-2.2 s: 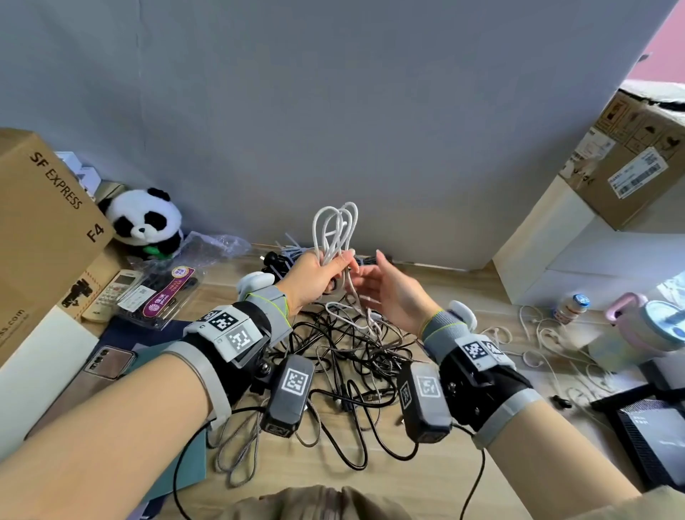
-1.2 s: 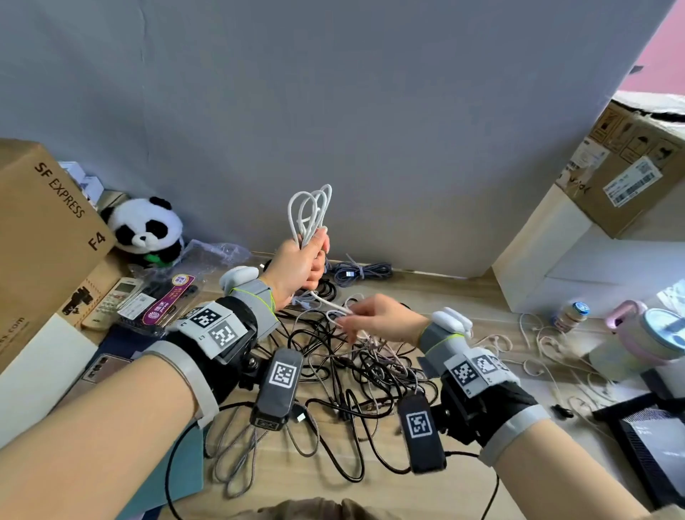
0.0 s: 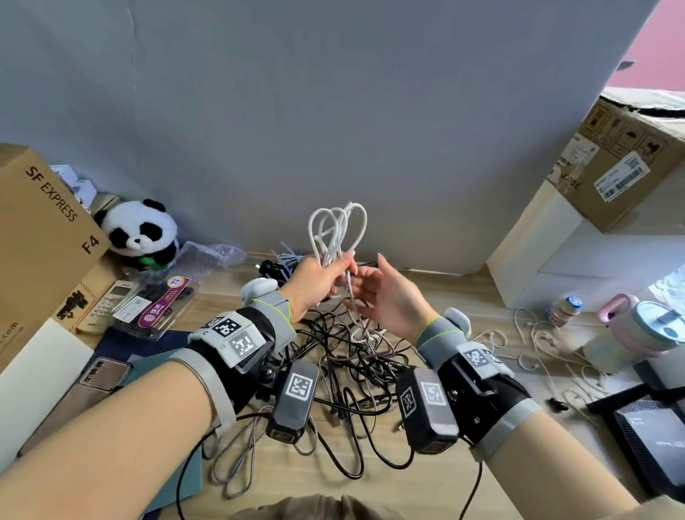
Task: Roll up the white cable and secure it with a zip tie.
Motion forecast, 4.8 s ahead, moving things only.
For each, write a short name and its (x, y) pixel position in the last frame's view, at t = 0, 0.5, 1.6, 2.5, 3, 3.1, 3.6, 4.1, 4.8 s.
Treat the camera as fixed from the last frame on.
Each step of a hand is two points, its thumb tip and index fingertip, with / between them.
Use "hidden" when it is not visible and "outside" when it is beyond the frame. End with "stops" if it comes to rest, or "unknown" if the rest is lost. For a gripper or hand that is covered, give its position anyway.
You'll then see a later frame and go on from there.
white cable: (334, 238) (291, 221) (318, 224) (340, 274) (348, 279) (355, 283) (398, 298) (437, 322) (403, 314)
left hand: (351, 252)/(355, 273) (305, 229)/(305, 249) (340, 231)/(345, 247) (359, 287)/(345, 300) (358, 300)/(357, 310) (364, 304)/(367, 314) (408, 325)/(386, 335) (425, 325)/(426, 340) (402, 318)/(403, 328)
right hand: (376, 256)/(354, 275) (384, 283)/(395, 306) (336, 289)/(326, 301) (381, 285)/(384, 279) (391, 261)/(375, 280) (377, 266)/(357, 298) (386, 286)/(387, 269) (432, 312)/(434, 305) (434, 353)/(433, 342)

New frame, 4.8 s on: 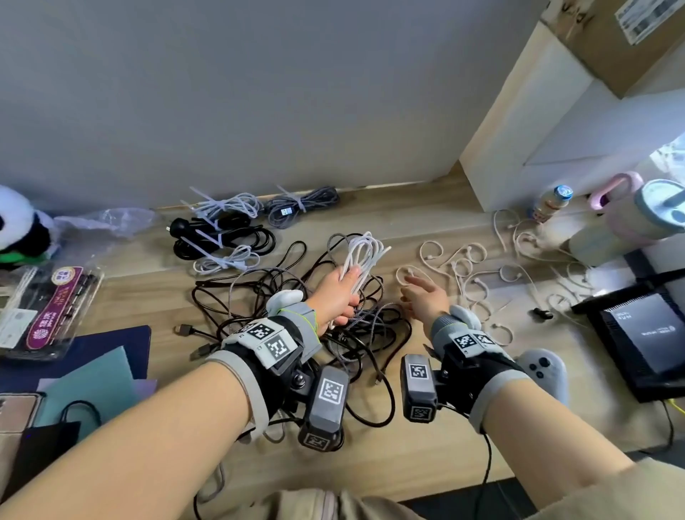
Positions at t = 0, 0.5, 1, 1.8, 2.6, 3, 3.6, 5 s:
white cable: (360, 261) (350, 259) (371, 222) (277, 259) (274, 294) (275, 299) (293, 305) (286, 316)
white zip tie: (411, 274) (408, 275) (377, 278) (297, 288) (252, 270) (261, 271) (262, 284) (276, 267)
left hand: (358, 266)/(362, 276) (348, 263)/(353, 273) (365, 234)/(375, 256) (256, 254)/(268, 279) (264, 288)/(283, 295) (268, 289)/(286, 294) (280, 296)/(288, 300) (271, 309)/(290, 311)
right hand: (404, 290)/(402, 276) (407, 273)/(408, 280) (369, 253)/(353, 251) (309, 306)/(311, 294) (275, 272)/(263, 281) (272, 278)/(258, 285) (262, 295)/(267, 289) (259, 298)/(277, 302)

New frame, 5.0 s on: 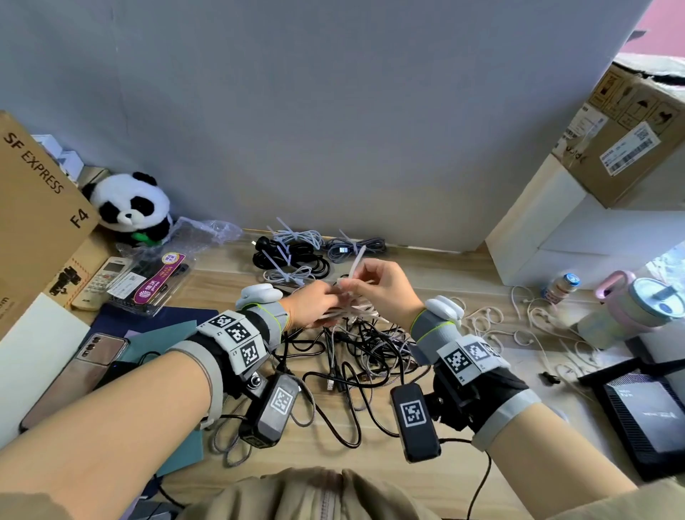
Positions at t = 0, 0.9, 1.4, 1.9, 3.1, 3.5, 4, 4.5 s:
white cable: (348, 306) (343, 305) (341, 291) (333, 286) (346, 288) (348, 289) (349, 288) (346, 311)
white zip tie: (356, 263) (364, 241) (373, 250) (343, 270) (356, 285) (358, 285) (359, 289) (349, 288)
left hand: (340, 297)/(351, 304) (336, 268)/(340, 300) (348, 297)/(351, 298) (342, 289)/(333, 303) (345, 300)/(344, 306) (346, 303)/(346, 308) (349, 303)/(350, 306) (358, 315)/(356, 312)
right hand: (337, 283)/(352, 286) (352, 262)/(365, 273) (356, 252)/(356, 276) (339, 268)/(343, 291) (360, 283)/(362, 292) (360, 287)/(363, 295) (364, 286)/(364, 301) (344, 301)/(348, 299)

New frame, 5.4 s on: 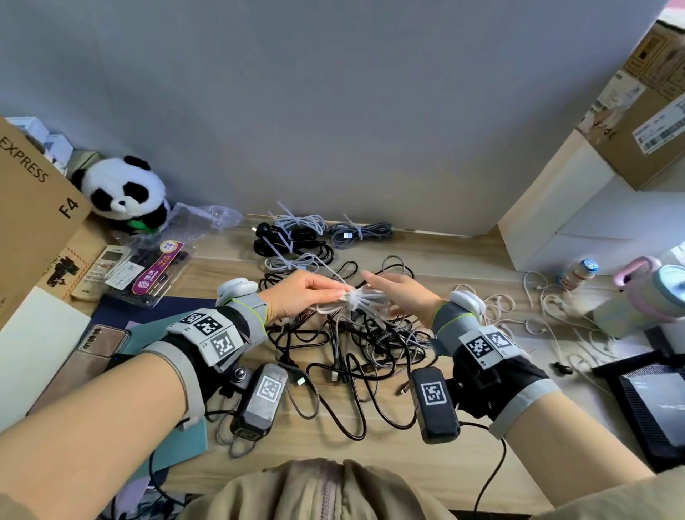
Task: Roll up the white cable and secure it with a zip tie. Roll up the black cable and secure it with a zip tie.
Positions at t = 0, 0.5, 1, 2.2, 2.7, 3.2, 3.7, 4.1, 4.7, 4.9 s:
white cable: (355, 299) (347, 250) (361, 226) (362, 249) stops
white zip tie: (336, 278) (332, 250) (353, 234) (366, 246) stops
thick black cable: (353, 381) (353, 381) (353, 381) (353, 371) (364, 343) (367, 292) (371, 297) (380, 308) (373, 320) (373, 316)
grey cable: (232, 433) (232, 433) (232, 433) (232, 433) (232, 433) (232, 433) (232, 433) (240, 426) stops
left hand: (339, 294)/(351, 284) (335, 257)/(337, 250) (328, 237)/(332, 236) (312, 283)/(322, 287) (307, 278)/(322, 272) (340, 305)/(332, 292) (352, 303)/(354, 300) (343, 297)/(349, 292) (280, 269)/(297, 265) (281, 299)/(286, 306)
right hand: (361, 272)/(361, 291) (367, 250)/(365, 249) (391, 239)/(387, 233) (377, 302)/(381, 311) (370, 282)/(364, 283) (374, 217)/(366, 218) (375, 225)/(363, 226) (378, 245)/(367, 246) (386, 290)/(386, 294) (390, 291)/(396, 281)

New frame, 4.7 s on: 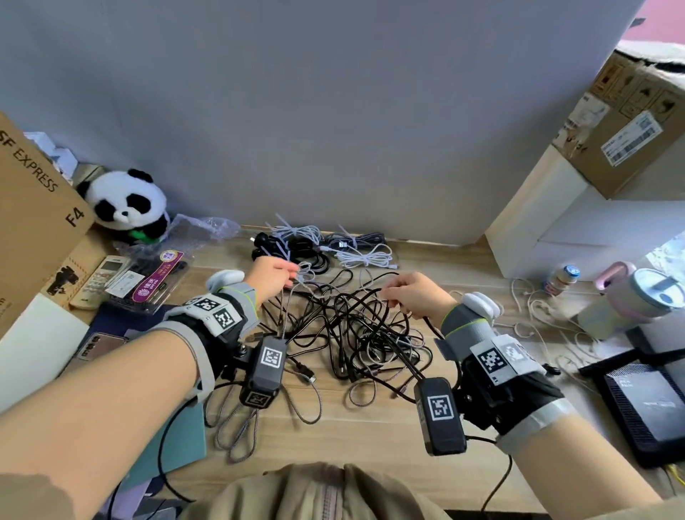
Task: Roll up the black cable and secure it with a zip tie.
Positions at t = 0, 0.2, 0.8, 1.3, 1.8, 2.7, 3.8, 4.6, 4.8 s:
thick black cable: (369, 322) (369, 318) (367, 314) (380, 274) (353, 279) (371, 277) (365, 284) (342, 245) (326, 244)
left hand: (280, 274)/(296, 270) (280, 304)/(285, 310) (329, 305)/(338, 297) (372, 306)/(370, 299) (337, 261)/(341, 272) (363, 280)/(373, 280) (362, 296)/(359, 293) (353, 269)/(347, 273) (339, 261)/(334, 272)
right hand: (381, 292)/(381, 296) (386, 294)/(391, 285) (382, 298)/(389, 302) (373, 237)/(369, 250) (355, 298)/(366, 298) (387, 267)/(385, 270) (373, 260)/(362, 305) (378, 237)/(369, 244) (348, 320)/(352, 335)

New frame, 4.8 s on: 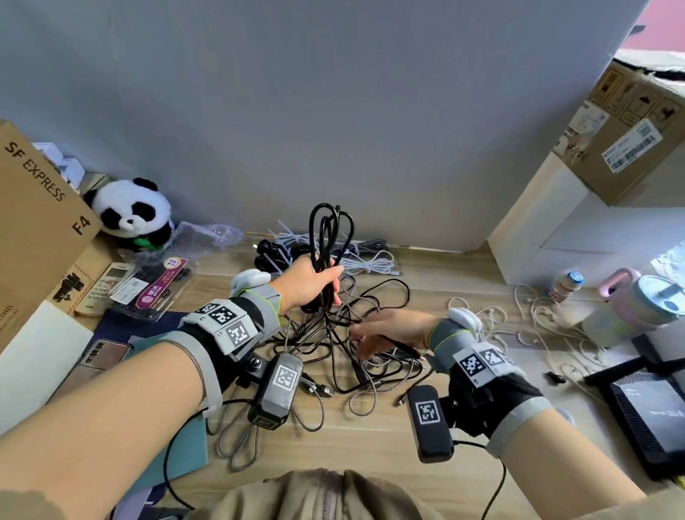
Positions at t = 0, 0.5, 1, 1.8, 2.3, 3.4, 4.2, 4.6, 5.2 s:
thick black cable: (326, 252) (332, 283) (353, 304) (404, 321) (420, 329) (395, 309) (340, 283) (334, 302) (336, 303)
white zip tie: hidden hidden hidden hidden (494, 379) hidden (374, 276) (342, 261) (338, 285)
left hand: (340, 269)/(335, 280) (354, 317)/(348, 319) (357, 334)/(362, 330) (402, 347)/(399, 343) (424, 360)/(417, 356) (384, 295)/(384, 332) (323, 283)/(331, 296) (333, 279)/(335, 302) (334, 279)/(335, 308)
right hand: (349, 328)/(353, 342) (365, 279)/(366, 290) (360, 260)/(362, 266) (426, 296)/(417, 307) (470, 379)/(471, 381) (404, 314)/(398, 318) (361, 293)/(355, 300) (344, 270)/(341, 290) (338, 285)/(346, 301)

